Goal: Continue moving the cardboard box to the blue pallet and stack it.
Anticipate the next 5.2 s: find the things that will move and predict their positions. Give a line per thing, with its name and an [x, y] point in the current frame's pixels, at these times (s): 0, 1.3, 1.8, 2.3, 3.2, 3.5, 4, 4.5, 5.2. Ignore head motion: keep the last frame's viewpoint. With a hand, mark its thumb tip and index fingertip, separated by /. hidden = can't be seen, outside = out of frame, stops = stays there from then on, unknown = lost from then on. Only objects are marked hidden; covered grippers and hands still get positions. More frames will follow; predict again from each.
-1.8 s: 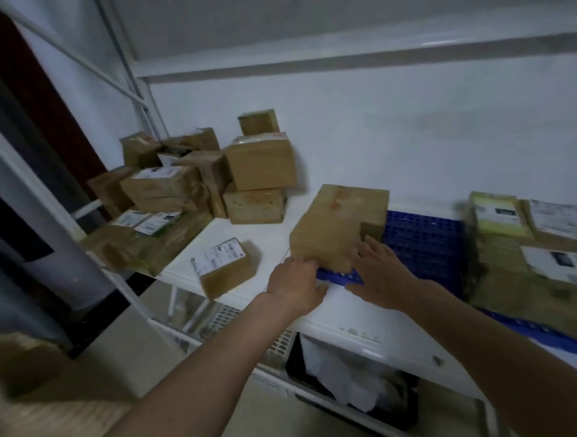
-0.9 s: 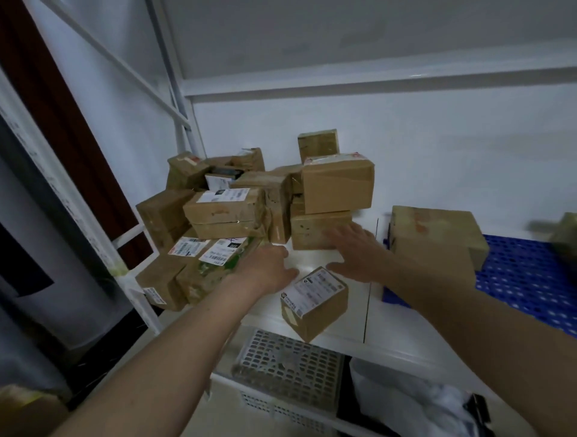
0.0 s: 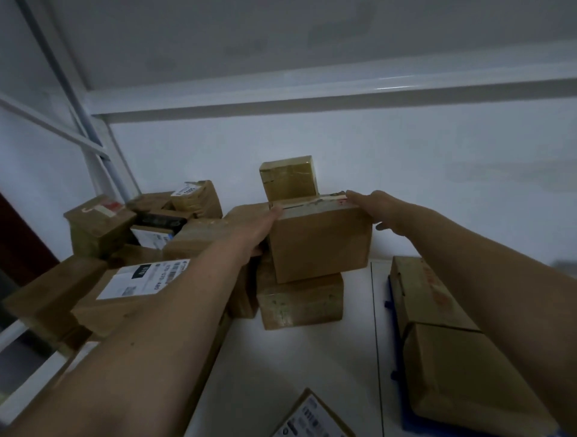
crumpled cardboard box with white tape and blue-marked label: [319, 238] [455, 254] outside outside outside outside outside outside outside
left hand: [285, 204]/[269, 215] [394, 224]/[406, 235] outside/[563, 270] outside outside outside outside outside [501, 367]/[457, 318]
right hand: [344, 191]/[355, 206] [512, 292]/[520, 269] outside outside outside outside outside outside [493, 379]/[470, 314]

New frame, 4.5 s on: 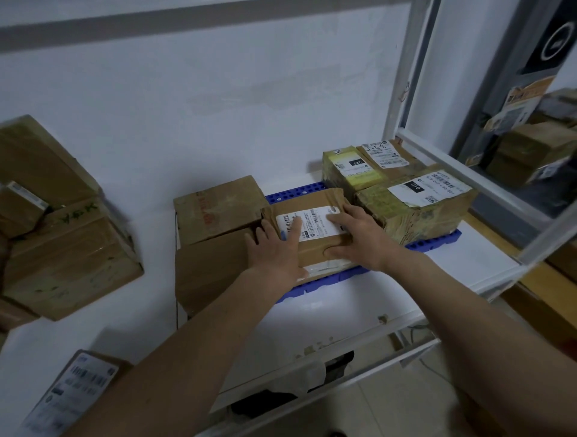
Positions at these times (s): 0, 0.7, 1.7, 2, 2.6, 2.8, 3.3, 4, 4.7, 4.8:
brown taped box with pale faded label: [72, 268] [72, 268] [72, 268] [72, 268] [72, 268] [72, 268] [72, 268] [73, 260] [38, 247] [6, 231]
left hand: [308, 267]/[296, 214] [207, 253]/[184, 230] outside outside outside outside outside [6, 186]/outside [9, 225]/outside outside
right hand: [326, 256]/[329, 213] [200, 263]/[188, 223] [30, 365]/[0, 332] outside outside outside [28, 214]/[51, 185] [70, 221]/[81, 222] [74, 218]/[92, 228] [62, 199]/[77, 212]

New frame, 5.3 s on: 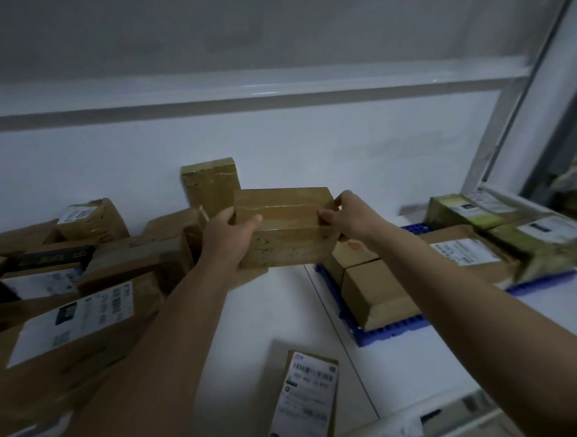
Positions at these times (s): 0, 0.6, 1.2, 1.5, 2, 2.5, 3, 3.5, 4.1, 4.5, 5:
brown taped box with pale faded label: [287, 226] [416, 187] [429, 201] [425, 209] [420, 219] [419, 219] [421, 222] [417, 220] stops
left hand: [261, 214]/[252, 209] [397, 175]/[394, 190] [420, 196]/[398, 194] [413, 202]/[394, 203] [409, 219]/[399, 218] [379, 229]/[334, 229] [376, 242]/[348, 223] [376, 261]/[374, 225] [394, 253]/[374, 225] [419, 303]/[394, 253] [422, 294]/[386, 250]
right hand: [318, 209]/[330, 209] [448, 194]/[445, 171] [455, 184]/[461, 188] [453, 190]/[460, 196] [456, 209]/[463, 211] [415, 222]/[409, 209] [410, 227]/[402, 212] [402, 226]/[394, 207] [398, 220]/[395, 202] [394, 243]/[378, 225] [391, 244]/[375, 235]

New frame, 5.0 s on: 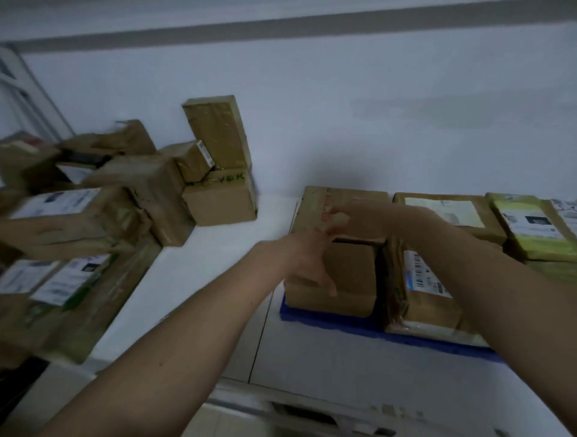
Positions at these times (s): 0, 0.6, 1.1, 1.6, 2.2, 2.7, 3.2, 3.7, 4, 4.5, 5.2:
long cardboard box with black-and-white label: [72, 221] [72, 221] [72, 221] [72, 221] [69, 224] [60, 207] [156, 223] [268, 212] [343, 189] [328, 195] [338, 222]
left hand: [336, 295]/[339, 234] [157, 295]/[140, 265] outside outside outside outside [37, 240]/[75, 242] [202, 248]/[220, 213] [308, 226]/[304, 219] [306, 214]/[304, 241] [279, 194]/[283, 225]
right hand: [325, 228]/[329, 214] [189, 268]/[192, 238] [39, 328]/[55, 302] [7, 335]/[27, 301] [67, 254]/[101, 227] [75, 233]/[91, 213] [145, 280]/[181, 232] [289, 235]/[347, 171] [408, 158]/[429, 112] [354, 160]/[371, 129] [338, 175]/[358, 180]

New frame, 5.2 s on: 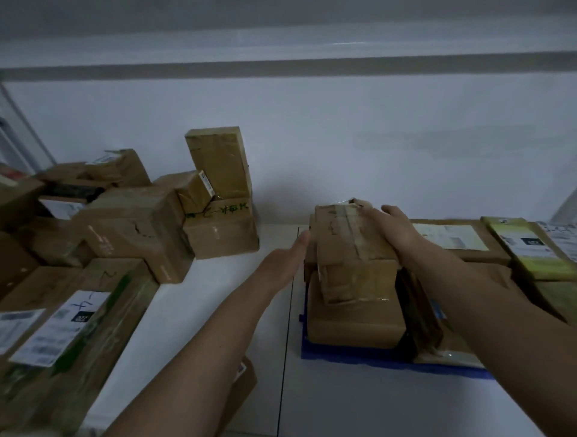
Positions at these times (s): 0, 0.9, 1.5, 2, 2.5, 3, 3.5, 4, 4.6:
long cardboard box with black-and-white label: [353, 250] [338, 226] [329, 224] stops
long cardboard box with green tape: [77, 338] [77, 338] [77, 338] [77, 338] [94, 325] [110, 326] [140, 335] [127, 285] [255, 301]
left hand: [309, 228]/[307, 257] [319, 210]/[321, 222] [272, 260]/[261, 249] [126, 404]/[102, 387] [48, 407]/outside [41, 415]/[29, 329] [51, 415]/[64, 336] outside/[43, 307] outside/[184, 332]
right hand: [360, 207]/[374, 209] [349, 209]/[341, 208] [270, 244]/[258, 227] [160, 383]/[149, 353] [44, 394]/[52, 386] [61, 357]/[97, 326] [92, 344]/[130, 331] [48, 339]/[46, 320] [182, 377]/[215, 337]

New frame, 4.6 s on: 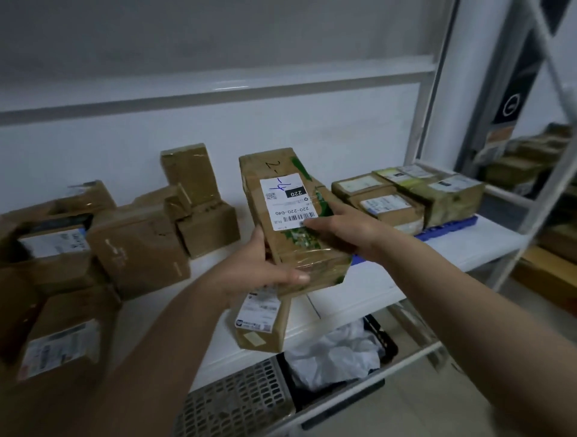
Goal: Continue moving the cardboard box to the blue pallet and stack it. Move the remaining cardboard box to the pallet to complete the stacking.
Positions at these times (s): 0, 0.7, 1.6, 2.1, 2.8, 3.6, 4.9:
long cardboard box with green tape: [293, 219] [364, 177] [350, 186] [352, 185] [374, 165] [464, 153] [475, 151]
left hand: [312, 284]/[285, 215] [396, 174]/[373, 167] [360, 187]/[351, 184] [359, 185]/[348, 187] [380, 165]/[370, 167] [465, 152]/[455, 150] [466, 138]/[453, 148]
right hand: [300, 224]/[300, 213] [386, 163]/[380, 164] [376, 179]/[366, 166] [371, 177]/[366, 176] [392, 157]/[389, 161] [487, 147]/[479, 154] [488, 131]/[473, 150]

